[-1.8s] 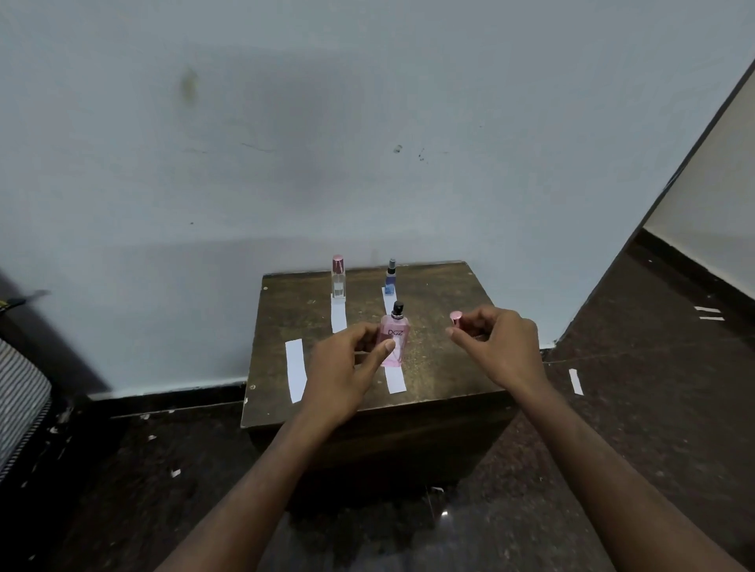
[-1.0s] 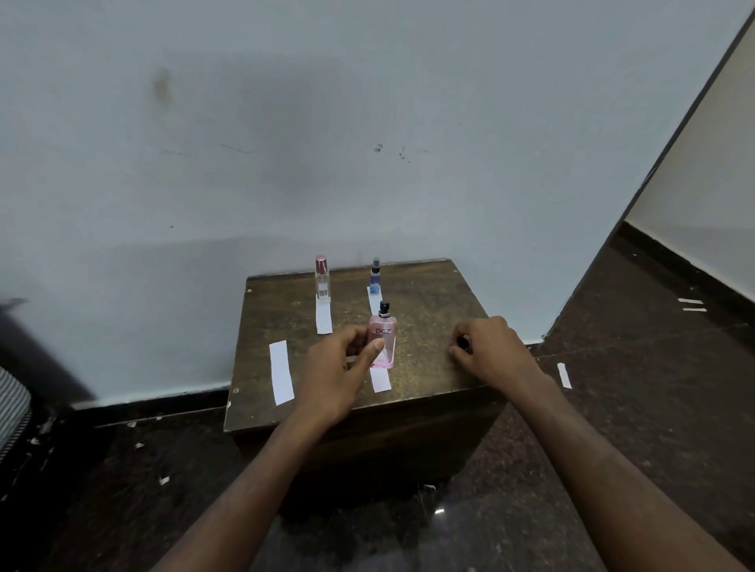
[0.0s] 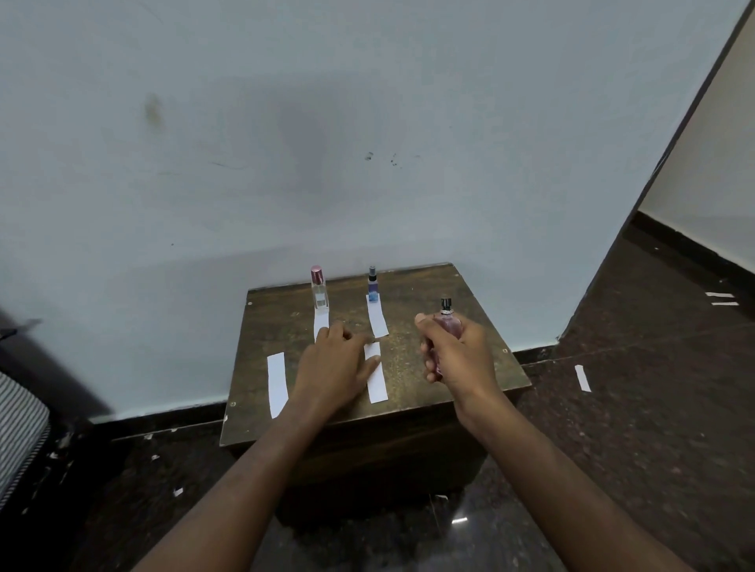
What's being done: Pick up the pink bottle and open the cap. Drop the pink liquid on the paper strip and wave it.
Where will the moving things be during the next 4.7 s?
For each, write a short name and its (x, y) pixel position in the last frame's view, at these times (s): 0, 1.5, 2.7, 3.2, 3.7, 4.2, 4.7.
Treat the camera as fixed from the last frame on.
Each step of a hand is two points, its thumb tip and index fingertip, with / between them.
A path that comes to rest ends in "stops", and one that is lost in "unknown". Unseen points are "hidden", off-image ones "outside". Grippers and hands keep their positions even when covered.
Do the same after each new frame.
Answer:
pink perfume bottle: (446, 334) (371, 362) (281, 354) (272, 356) (262, 358) (254, 359) hidden
white paper strip: (376, 372) (296, 388) (158, 385) (143, 386) (146, 387) (146, 393) (143, 398)
left hand: (378, 354)/(373, 330) (281, 381)/(276, 371) (143, 409)/(136, 413) (127, 409)/(121, 414) (131, 412)/(125, 411) (136, 414)/(129, 411) (136, 415)/(131, 409)
right hand: (420, 317)/(419, 330) (320, 377)/(340, 369) (275, 313)/(265, 381) (237, 323)/(259, 371) (234, 330)/(252, 380) (236, 319)/(249, 380) (244, 320)/(249, 381)

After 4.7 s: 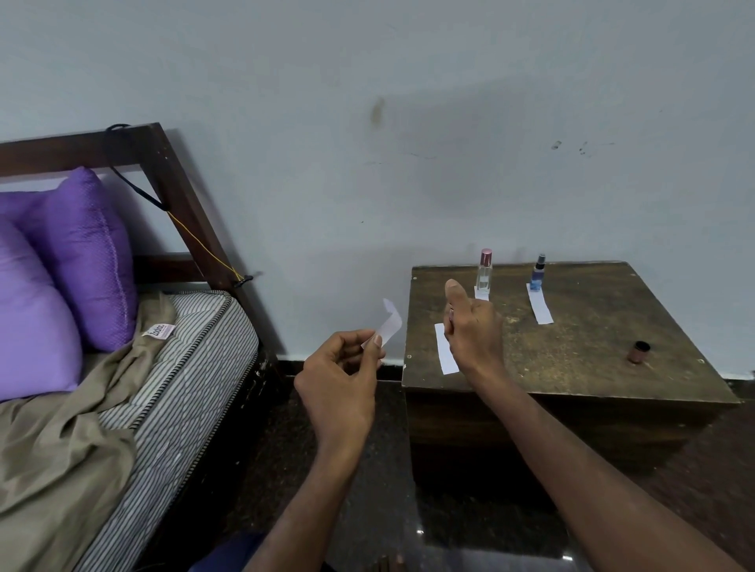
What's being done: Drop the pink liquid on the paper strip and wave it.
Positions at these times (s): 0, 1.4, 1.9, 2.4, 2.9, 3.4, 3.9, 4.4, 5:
pink perfume bottle: hidden (579, 334) (588, 343) (595, 347) stops
white paper strip: (388, 326) (492, 275) (507, 292) (511, 328) (539, 408) (635, 407) (484, 320) (457, 325) (532, 353)
left hand: (376, 339)/(373, 333) (476, 298)/(447, 282) (502, 297)/(466, 293) (516, 328)/(479, 316) (542, 405)/(505, 381) (588, 419)/(587, 394) (459, 316)/(455, 314) (490, 329)/(466, 324) (521, 344)/(479, 323)
right hand: (450, 281)/(447, 333) (554, 338)/(571, 315) (572, 350)/(589, 321) (617, 359)/(630, 338) (629, 477)/(638, 467) (582, 455)/(592, 381) (573, 443)/(592, 377) (574, 441)/(596, 378) (568, 442)/(589, 376)

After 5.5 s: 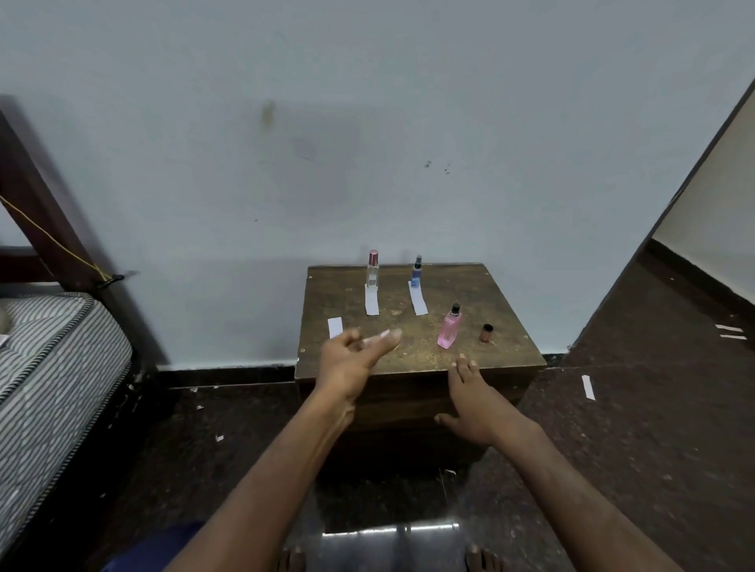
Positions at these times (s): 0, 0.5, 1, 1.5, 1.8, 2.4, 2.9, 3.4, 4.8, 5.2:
white paper strip: (380, 339) (443, 319) (402, 336) (391, 335) (399, 339) (403, 330) (428, 308) (414, 350) (446, 354) (443, 351)
left hand: (404, 333)/(378, 329) (413, 331)/(389, 316) (398, 343)/(385, 334) (398, 334)/(375, 343) (402, 347)/(390, 343) (410, 323)/(396, 320) (406, 316)/(402, 308) (412, 353)/(388, 336) (425, 368)/(429, 364) (412, 364)/(412, 364)
right hand: (436, 410)/(453, 355) (437, 410)/(454, 354) (438, 411)/(453, 355) (438, 412)/(453, 354) (438, 412)/(454, 356) (437, 412)/(454, 355) (437, 413)/(453, 354) (439, 417)/(452, 357) (452, 347)/(453, 344) (458, 337)/(459, 338)

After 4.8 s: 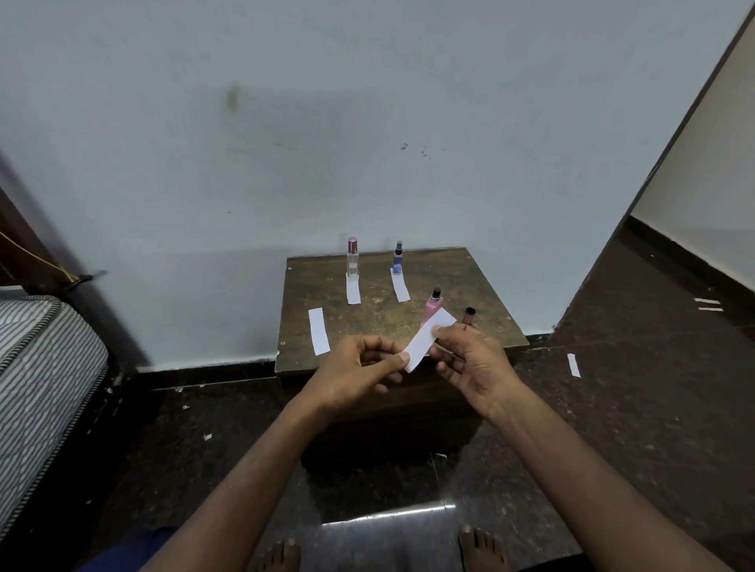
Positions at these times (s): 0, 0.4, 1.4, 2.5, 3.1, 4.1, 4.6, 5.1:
white paper strip: (426, 339) (423, 336) (411, 354) (440, 307) (445, 284) (442, 279) (445, 381) (428, 301)
left hand: (404, 354)/(408, 349) (391, 351)/(392, 350) (381, 348)/(380, 347) (388, 412)/(376, 342) (384, 420)/(376, 346) (384, 417)/(378, 346) (387, 414)/(378, 346) (388, 407)/(379, 344)
right hand: (431, 331)/(433, 328) (437, 321)/(439, 323) (439, 355)/(441, 350) (456, 336)/(454, 330) (472, 319)/(459, 313) (467, 320)/(454, 311) (452, 375)/(453, 371) (465, 318)/(454, 309)

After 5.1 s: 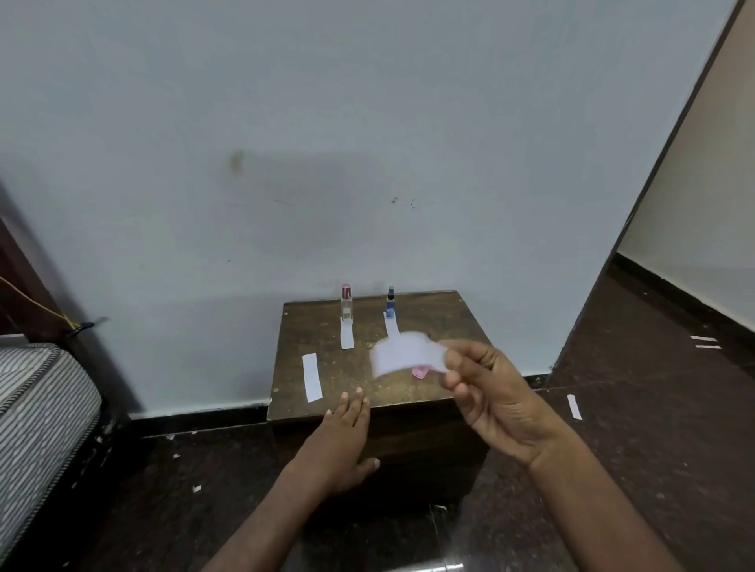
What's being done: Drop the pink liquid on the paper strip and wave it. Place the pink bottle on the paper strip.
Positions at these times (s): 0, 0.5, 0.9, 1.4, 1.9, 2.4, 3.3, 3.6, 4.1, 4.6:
white paper strip: (409, 353) (406, 402) (426, 437) (403, 384) (453, 348) (400, 452) (365, 381) (368, 376) (374, 347) (374, 347)
left hand: (379, 457)/(370, 391) (378, 460)/(369, 392) (377, 460)/(369, 392) (376, 458)/(370, 393) (377, 461)/(370, 393) (383, 376)/(411, 408) (341, 371)/(352, 394) (352, 373)/(361, 385) (367, 359)/(369, 354) (436, 359)/(417, 338)
right hand: (445, 370)/(434, 361) (431, 414)/(433, 408) (443, 425)/(443, 420) (448, 384)/(438, 378) (442, 386)/(443, 380) (420, 422)/(408, 422) (368, 357)/(364, 359) (370, 354)/(362, 351) (415, 293)/(411, 294) (451, 362)/(451, 356)

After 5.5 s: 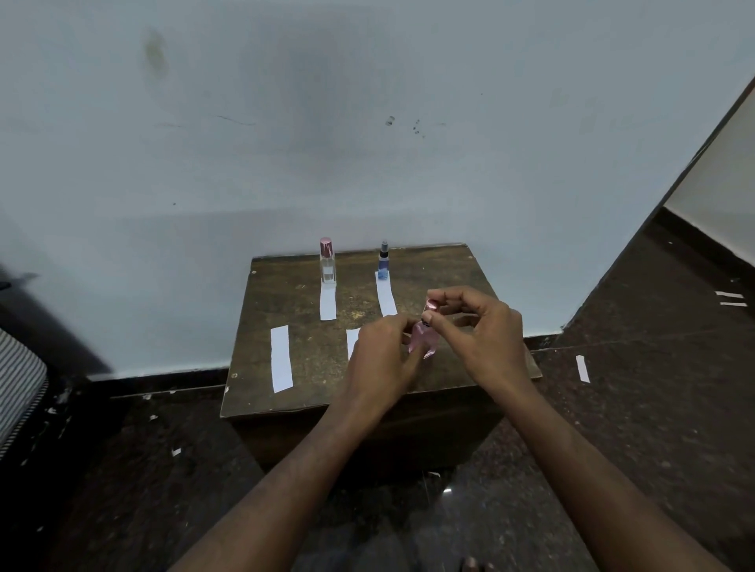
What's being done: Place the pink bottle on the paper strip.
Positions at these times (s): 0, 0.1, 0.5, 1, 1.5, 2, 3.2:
pink perfume bottle: (425, 337) (424, 339) (425, 340) (440, 342) (441, 337) (464, 324) (480, 292)
metallic pink bottle cap: (431, 308) (429, 313) (431, 318) (447, 319) (448, 315) (476, 300) (491, 273)
white paper strip: (352, 342) (352, 342) (352, 342) (352, 342) (353, 371) (410, 373) (466, 274)
left hand: (428, 335)/(423, 319) (427, 334)/(423, 319) (428, 346)/(414, 324) (379, 338)/(376, 323) (360, 361)/(353, 328) (407, 370)/(400, 333) (447, 293)/(436, 280)
right hand: (426, 316)/(431, 294) (422, 323)/(428, 296) (414, 336)/(440, 300) (431, 352)/(443, 314) (438, 352)/(441, 318) (457, 334)/(465, 317) (480, 302)/(491, 284)

